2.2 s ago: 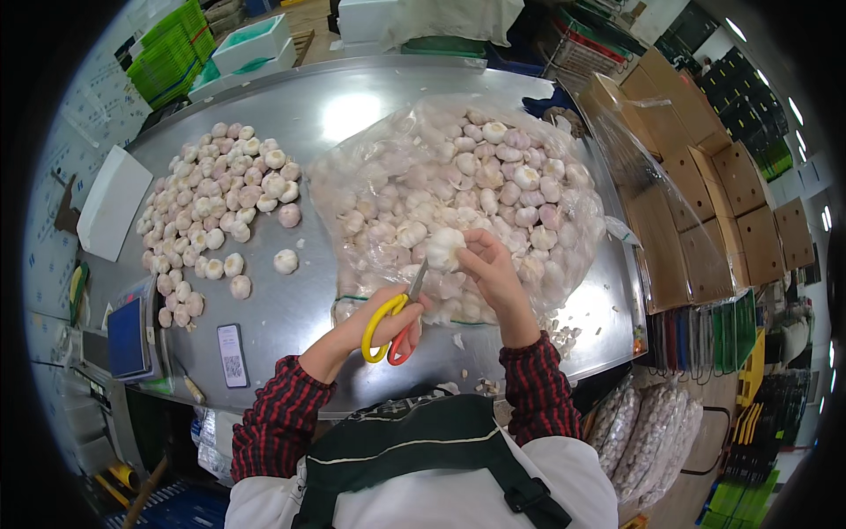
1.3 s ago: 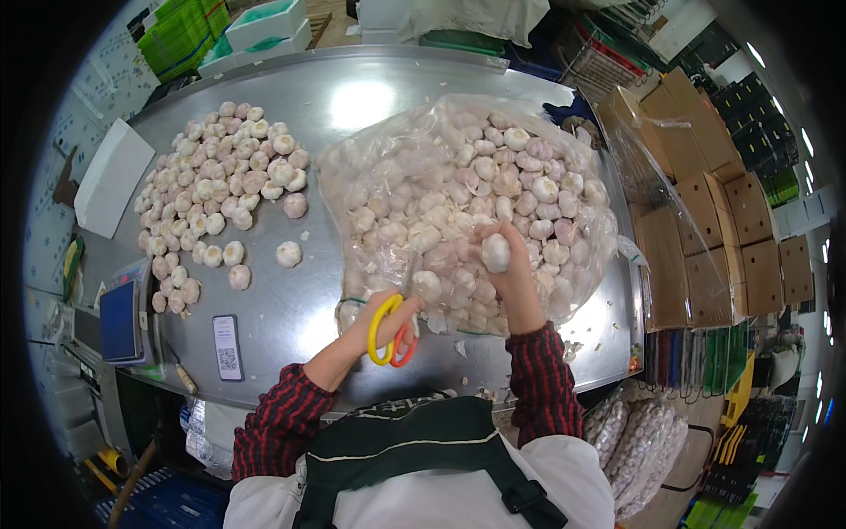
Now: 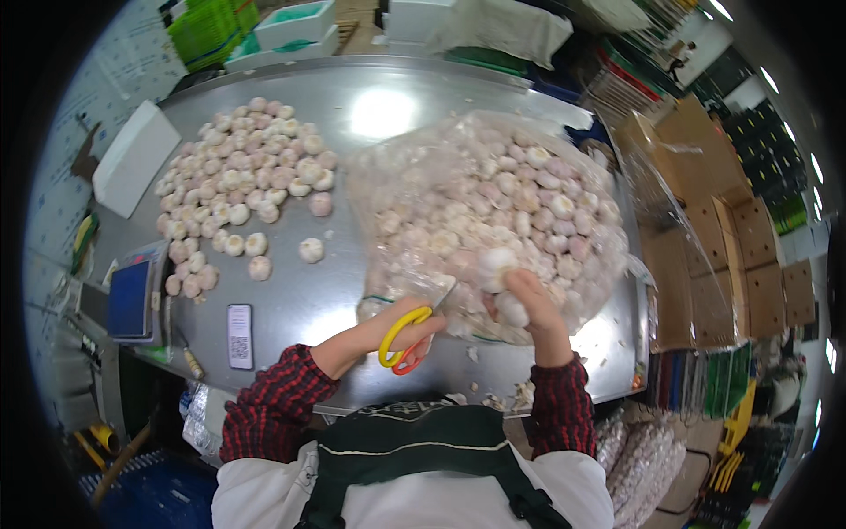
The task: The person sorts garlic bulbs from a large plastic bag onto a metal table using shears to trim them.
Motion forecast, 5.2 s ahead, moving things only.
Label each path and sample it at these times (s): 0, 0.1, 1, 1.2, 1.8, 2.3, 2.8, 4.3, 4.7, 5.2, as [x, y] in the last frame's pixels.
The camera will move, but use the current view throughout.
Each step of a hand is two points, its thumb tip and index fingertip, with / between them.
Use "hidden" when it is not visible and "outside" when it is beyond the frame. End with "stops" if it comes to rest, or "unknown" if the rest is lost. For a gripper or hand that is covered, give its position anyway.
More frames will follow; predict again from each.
yellow and red handled shears: [414, 331] [379, 317] [349, 314] [403, 304] [401, 310] [399, 278] [458, 278] [291, 310] [382, 283] [453, 292]
white garlic bulb: [512, 308] [493, 304] hidden hidden hidden hidden hidden hidden hidden hidden
white garlic bulb: [497, 268] [480, 260] hidden hidden hidden hidden hidden hidden hidden hidden
pinkish garlic bulb: hidden hidden [472, 261] [477, 281] [532, 239] hidden hidden hidden hidden hidden
white garlic bulb: hidden hidden hidden hidden hidden hidden hidden hidden [534, 205] [498, 256]
left hand: [439, 325]/[439, 330] [397, 300]/[407, 302] [372, 306]/[373, 284] [398, 304]/[414, 271] [420, 299]/[426, 300] [427, 281]/[425, 251] [485, 282]/[490, 263] [301, 298]/[296, 278] [407, 275]/[408, 251] [449, 296]/[461, 262]
right hand: [504, 273]/[482, 279] [494, 256]/[460, 270] [469, 273]/[467, 254] [467, 297]/[463, 273] [539, 225]/[528, 219] [524, 216]/[526, 209] [500, 294]/[515, 251] [423, 188]/[434, 176] [530, 214]/[540, 196] [491, 268]/[499, 255]

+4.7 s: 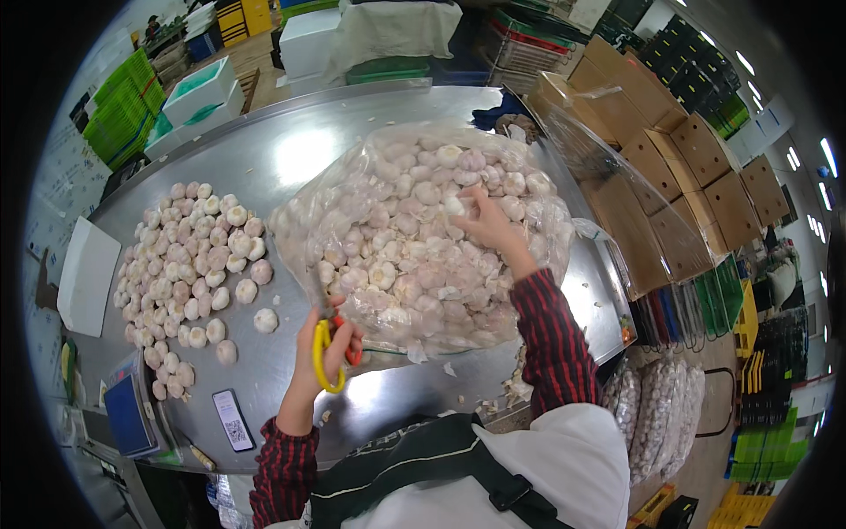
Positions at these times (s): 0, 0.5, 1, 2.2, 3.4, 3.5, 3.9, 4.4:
yellow and red handled shears: [329, 340] [399, 326] [395, 334] [404, 357] [340, 321] [342, 320] [400, 332] [415, 337]
white garlic bulb: [457, 206] [431, 275] hidden hidden hidden hidden hidden hidden
left hand: [349, 325]/[343, 301] [397, 330]/[396, 295] [406, 328]/[412, 317] [424, 357]/[417, 360] [353, 307]/[352, 289] [357, 303]/[355, 285] [417, 328]/[420, 303] [434, 320]/[430, 338]
right hand: [457, 217]/[462, 195] [427, 291]/[432, 274] [477, 176]/[477, 161] [449, 316]/[444, 314] [431, 197]/[424, 189] [433, 197]/[428, 187] [462, 271]/[449, 255] [439, 260]/[435, 259]

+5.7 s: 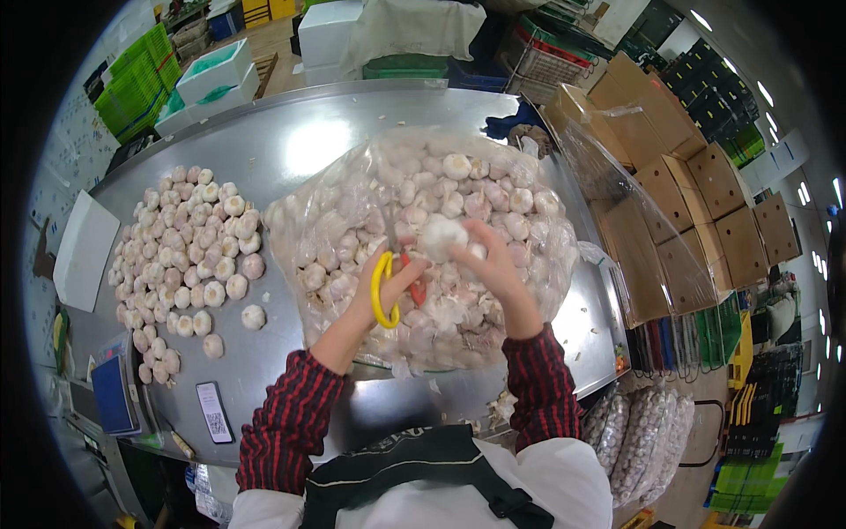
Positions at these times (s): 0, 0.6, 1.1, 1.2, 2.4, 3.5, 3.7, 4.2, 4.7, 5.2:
yellow and red handled shears: [394, 274] [424, 339] [435, 345] [435, 344] [411, 314] [215, 380] [227, 380] [322, 330] [401, 360] [385, 347]
white garlic bulb: [473, 253] [490, 330] [501, 326] [502, 327] [470, 335] hidden hidden hidden hidden hidden
white garlic bulb: [442, 238] [488, 294] [486, 307] [486, 307] [451, 314] [189, 279] hidden hidden hidden hidden
white garlic bulb: hidden hidden hidden hidden hidden hidden hidden [448, 198] [442, 316] hidden
left hand: [418, 261]/[413, 246] [423, 335]/[436, 298] [447, 344]/[440, 333] [451, 341]/[443, 333] [437, 298]/[433, 283] [209, 365]/[204, 356] [223, 358]/[222, 346] [327, 318]/[319, 282] [405, 361]/[404, 337] [402, 334]/[407, 322]
right hand: [451, 253]/[456, 227] [487, 308]/[479, 273] [475, 324]/[499, 278] [476, 323]/[500, 278] [442, 332]/[460, 288] [206, 290]/[211, 275] [353, 201]/[357, 189] [440, 205]/[444, 184] [436, 313]/[443, 298] [516, 234]/[510, 220]

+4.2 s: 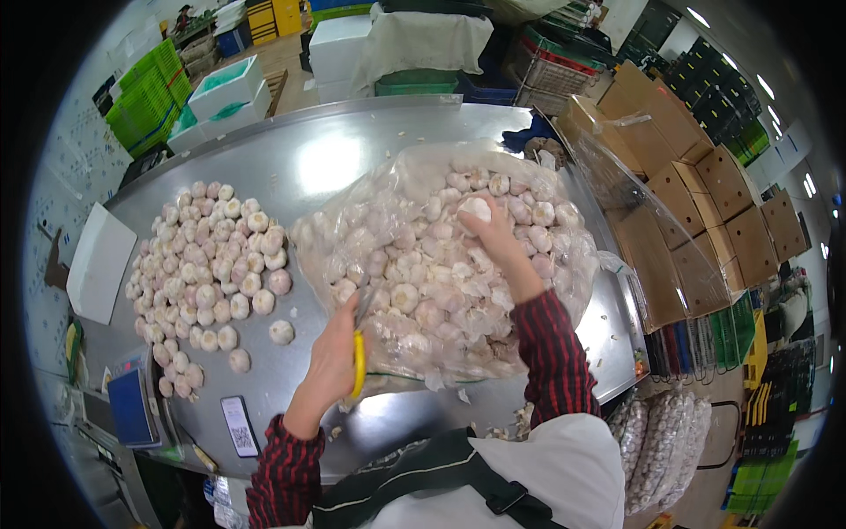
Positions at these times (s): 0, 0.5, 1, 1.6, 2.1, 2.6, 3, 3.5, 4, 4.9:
yellow and red handled shears: [358, 344] [436, 371] [420, 359] [425, 319] [441, 377] [353, 394] [265, 407] [346, 366] [376, 393] [430, 371]
white garlic bulb: [475, 213] [475, 328] hidden hidden hidden hidden hidden hidden hidden hidden
white garlic bulb: hidden hidden hidden [465, 310] [485, 325] [426, 336] [277, 382] stops
pinkish garlic bulb: hidden hidden hidden hidden hidden hidden hidden [395, 294] [455, 290] [478, 365]
left hand: [363, 332]/[355, 297] [439, 372]/[438, 349] [436, 346]/[440, 335] [465, 317]/[448, 285] [444, 377]/[445, 340] [348, 369]/[354, 353] [255, 386]/[256, 374] [346, 365]/[341, 332] [389, 381]/[393, 372] [432, 371]/[430, 343]
right hand: [467, 221]/[470, 200] [470, 325]/[475, 310] [539, 246]/[533, 232] [466, 334]/[482, 294] [473, 346]/[483, 310] [432, 297]/[411, 297] [339, 271]/[346, 256] [391, 310]/[390, 278] [439, 297]/[436, 290] [475, 329]/[468, 308]

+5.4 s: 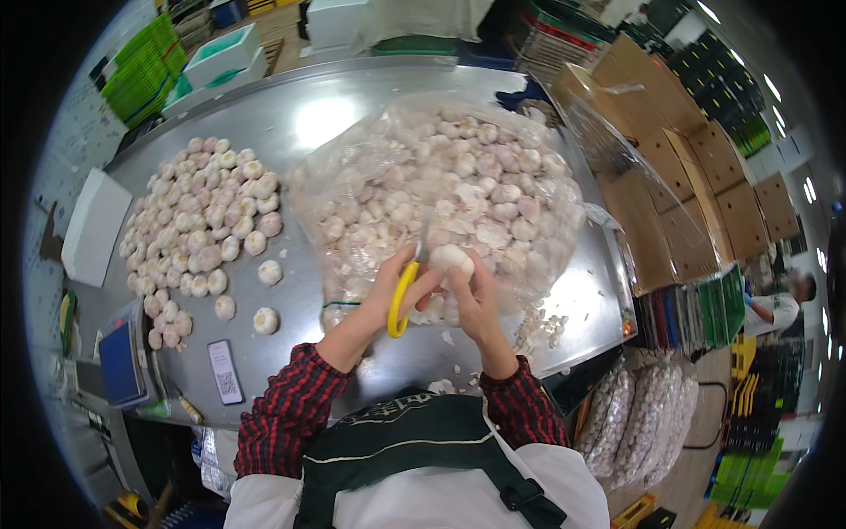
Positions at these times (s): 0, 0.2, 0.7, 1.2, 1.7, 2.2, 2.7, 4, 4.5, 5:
yellow and red handled shears: [408, 284] [348, 308] [281, 337] [304, 271] [420, 263] [420, 301] [432, 312] [360, 277] [262, 250] [423, 299]
white garlic bulb: [451, 263] [391, 268] hidden hidden hidden hidden hidden hidden hidden hidden
pinkish garlic bulb: hidden hidden hidden hidden [454, 250] [502, 265] [485, 267] [375, 248] hidden hidden
left hand: [433, 272]/[435, 258] [348, 274]/[352, 268] [285, 329]/[284, 322] [314, 249]/[311, 235] [436, 245]/[440, 237] [430, 293]/[435, 260] [443, 307]/[434, 302] [352, 249]/[366, 240] [258, 227]/[269, 220] [439, 302]/[449, 278]
right hand: [458, 265]/[448, 251] [408, 252]/[380, 262] [280, 253]/[276, 237] [504, 204]/[509, 189] [456, 260]/[470, 225] [491, 271]/[498, 244] [468, 280]/[485, 250] [437, 263]/[434, 251] [531, 209]/[534, 189] [486, 265]/[465, 246]

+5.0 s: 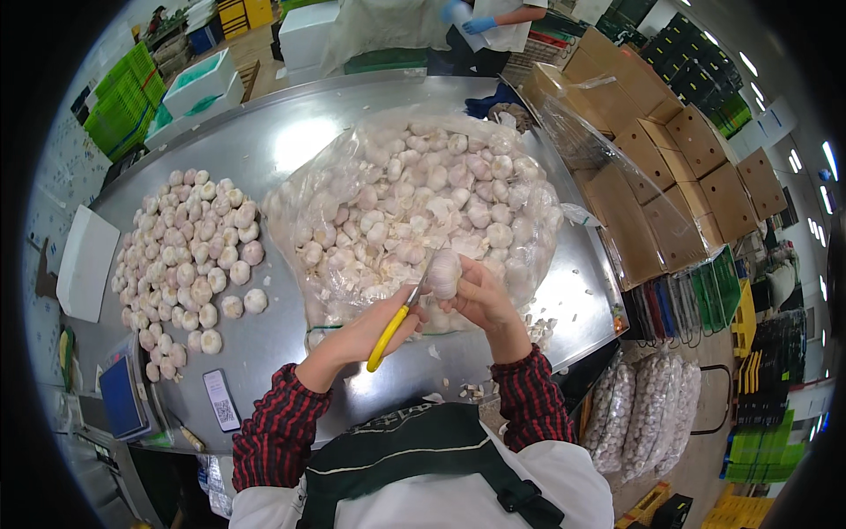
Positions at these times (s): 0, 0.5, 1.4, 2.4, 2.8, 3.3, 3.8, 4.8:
yellow and red handled shears: [399, 317] [400, 330] [367, 297] [411, 304] [404, 332] [397, 318] [374, 289] [405, 328]
pinkish garlic bulb: [444, 272] [436, 267] [379, 280] hidden hidden hidden hidden hidden
pinkish garlic bulb: hidden hidden hidden [469, 240] [447, 267] [487, 208] [482, 214] hidden
white garlic bulb: hidden hidden hidden hidden hidden hidden [469, 180] [446, 272]
left hand: [415, 319]/[423, 294] [422, 319]/[422, 323] [352, 266]/[384, 276] [412, 303]/[414, 266] [425, 320]/[423, 325] [415, 300]/[421, 311] [392, 278]/[395, 263] [413, 319]/[414, 298]
right hand: [456, 278]/[436, 261] [445, 274]/[440, 264] [429, 258]/[433, 229] [459, 250]/[469, 247] [434, 279]/[457, 269] [471, 209]/[478, 195] [471, 197]/[472, 177] [442, 280]/[442, 259]

